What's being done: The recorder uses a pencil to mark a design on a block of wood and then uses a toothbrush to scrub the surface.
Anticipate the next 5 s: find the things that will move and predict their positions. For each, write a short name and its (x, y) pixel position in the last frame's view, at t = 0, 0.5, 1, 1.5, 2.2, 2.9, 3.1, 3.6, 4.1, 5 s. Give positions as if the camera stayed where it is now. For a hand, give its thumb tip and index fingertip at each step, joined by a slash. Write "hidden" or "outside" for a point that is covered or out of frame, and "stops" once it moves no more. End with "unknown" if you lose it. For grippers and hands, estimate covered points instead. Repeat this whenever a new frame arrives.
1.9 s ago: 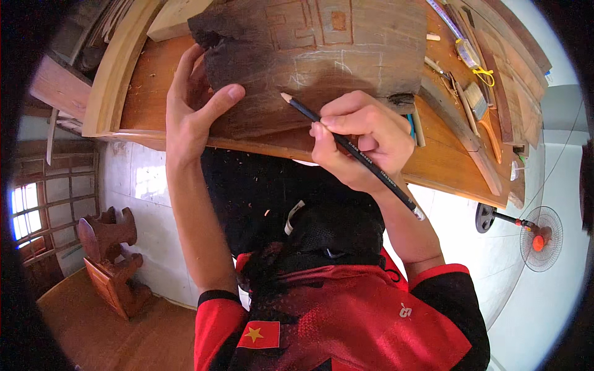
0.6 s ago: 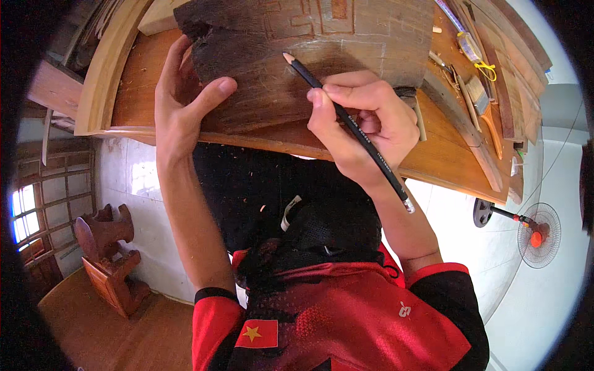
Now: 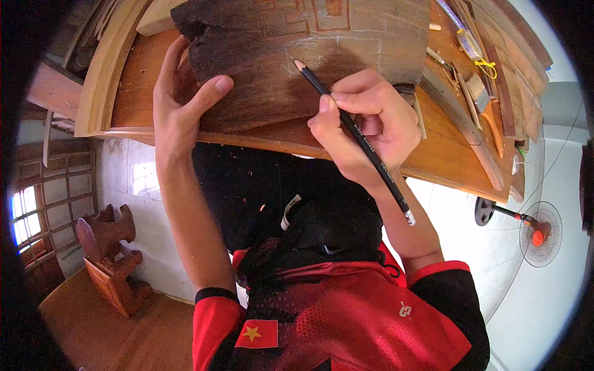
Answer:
black pencil: (360, 139) (363, 150) (355, 154) (404, 91) (368, 113) (364, 112) (364, 111) (364, 114) (362, 110) (368, 115)
right hand: (315, 101)/(334, 99) (321, 113)/(345, 120) (308, 119)/(327, 123) (357, 60)/(355, 34) (294, 89)/(311, 77) (292, 87)/(309, 77) (292, 87)/(309, 77) (292, 88)/(308, 80) (292, 90)/(308, 81) (297, 96)/(303, 85)

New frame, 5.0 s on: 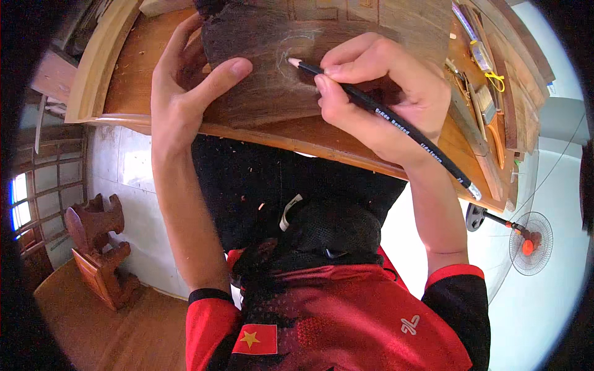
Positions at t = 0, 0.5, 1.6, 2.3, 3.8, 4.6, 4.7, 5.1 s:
black pencil: (394, 121) (393, 116) (400, 130) (394, 132) (403, 134) (406, 120) stops
left hand: (230, 59)/(194, 22) (245, 61)/(210, 18) (246, 65)/(211, 16) (245, 66)/(208, 18) (234, 61)/(199, 22) (236, 64)/(201, 22) (241, 65)/(206, 21) (241, 63)/(206, 23)
right hand: (317, 91)/(329, 80) (320, 78)/(336, 69) (326, 80)/(354, 81) (324, 89)/(348, 87) (331, 84)/(365, 83) (333, 75)/(355, 71) (336, 75)/(354, 69) (329, 74)/(355, 69)

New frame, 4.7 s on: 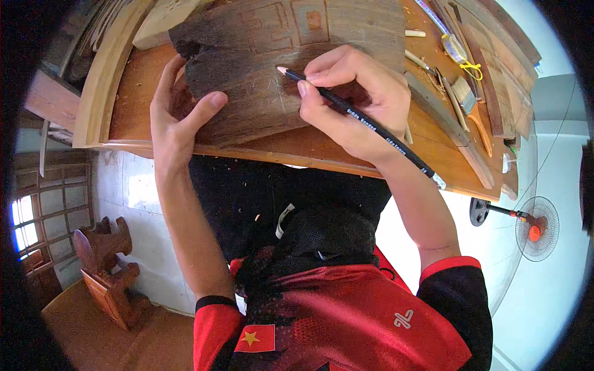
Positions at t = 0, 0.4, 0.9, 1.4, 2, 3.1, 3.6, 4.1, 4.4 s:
black pencil: (367, 121) (364, 121) (373, 128) (367, 130) (367, 139) (358, 130) (356, 129) (362, 136) (401, 107)
right hand: (300, 92)/(313, 85) (292, 93)/(313, 85) (306, 87)/(328, 83) (303, 89)/(326, 89) (304, 101)/(323, 101) (294, 102)/(304, 95) (293, 101)/(304, 95) (296, 110)/(309, 104) (335, 65)/(357, 54)

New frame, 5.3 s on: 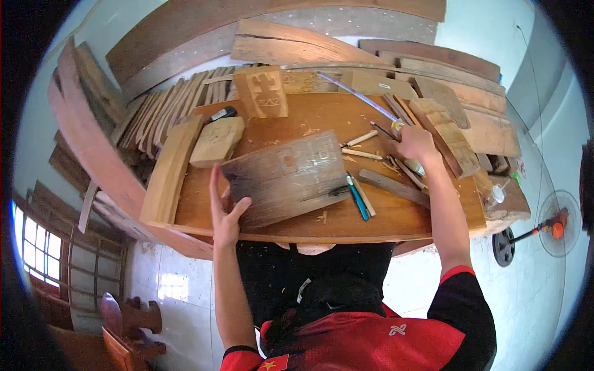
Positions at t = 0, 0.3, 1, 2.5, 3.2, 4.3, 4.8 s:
dark carved wooden block: (286, 180) (280, 182) (256, 180) (255, 183) (268, 168) stops
black pencil: (392, 136) (387, 143) (380, 143) stops
teal toothbrush: (357, 198) (357, 198) (357, 198) (346, 189) (353, 145) (262, 173) (260, 167)
left hand: (250, 200)/(216, 166) (238, 193)/(212, 174) (216, 192)/(180, 189) (235, 199)/(201, 198) (230, 173)/(215, 167) (224, 181)/(219, 173) (227, 179)/(221, 171)
right hand: (396, 145)/(402, 142) (397, 147)/(402, 145) (369, 182)/(374, 167) (345, 189)/(350, 174) (370, 157)/(372, 150) (286, 180)/(278, 174) (284, 172)/(278, 168)

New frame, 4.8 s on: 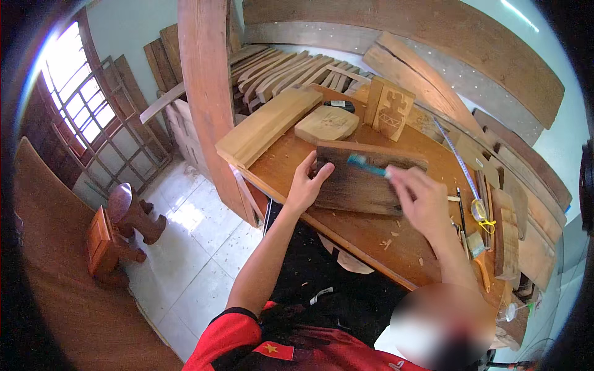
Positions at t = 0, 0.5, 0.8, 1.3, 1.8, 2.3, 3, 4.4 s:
teal toothbrush: (379, 172) (377, 192) (387, 171) (375, 207) (371, 198) (383, 173) (371, 198) (382, 173)
left hand: (330, 163)/(325, 152) (330, 169)/(324, 154) (332, 170)/(326, 154) (333, 174)/(326, 155) (327, 169)/(320, 154) (329, 173)/(321, 156) (329, 173)/(322, 156) (334, 177)/(324, 157)
right hand: (389, 188)/(386, 182) (393, 195)/(393, 191) (402, 182)/(404, 179) (385, 201)/(397, 206) (379, 202)/(393, 208) (384, 189)/(395, 198) stops

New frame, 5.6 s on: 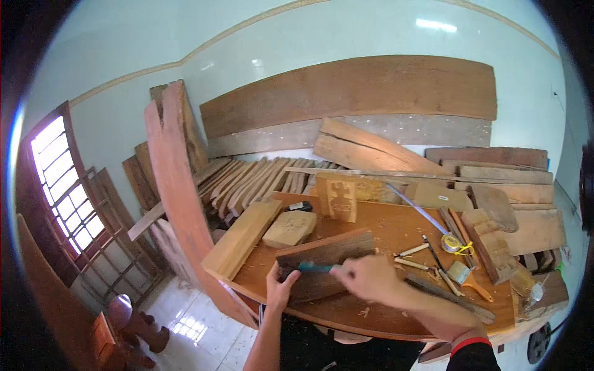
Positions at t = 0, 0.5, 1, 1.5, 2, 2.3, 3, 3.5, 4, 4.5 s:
teal toothbrush: (323, 269) (325, 270) (331, 270) (332, 259) (328, 280) (332, 271) (319, 293) (333, 262) (329, 279) (322, 297)
right hand: (331, 280)/(349, 286) (336, 276)/(352, 279) (336, 283)/(351, 287) (338, 271)/(353, 275) (336, 282)/(352, 286) (338, 273)/(355, 279) (332, 292)/(349, 292) (336, 276)/(351, 280) (337, 281)/(352, 284) (333, 289)/(349, 292)

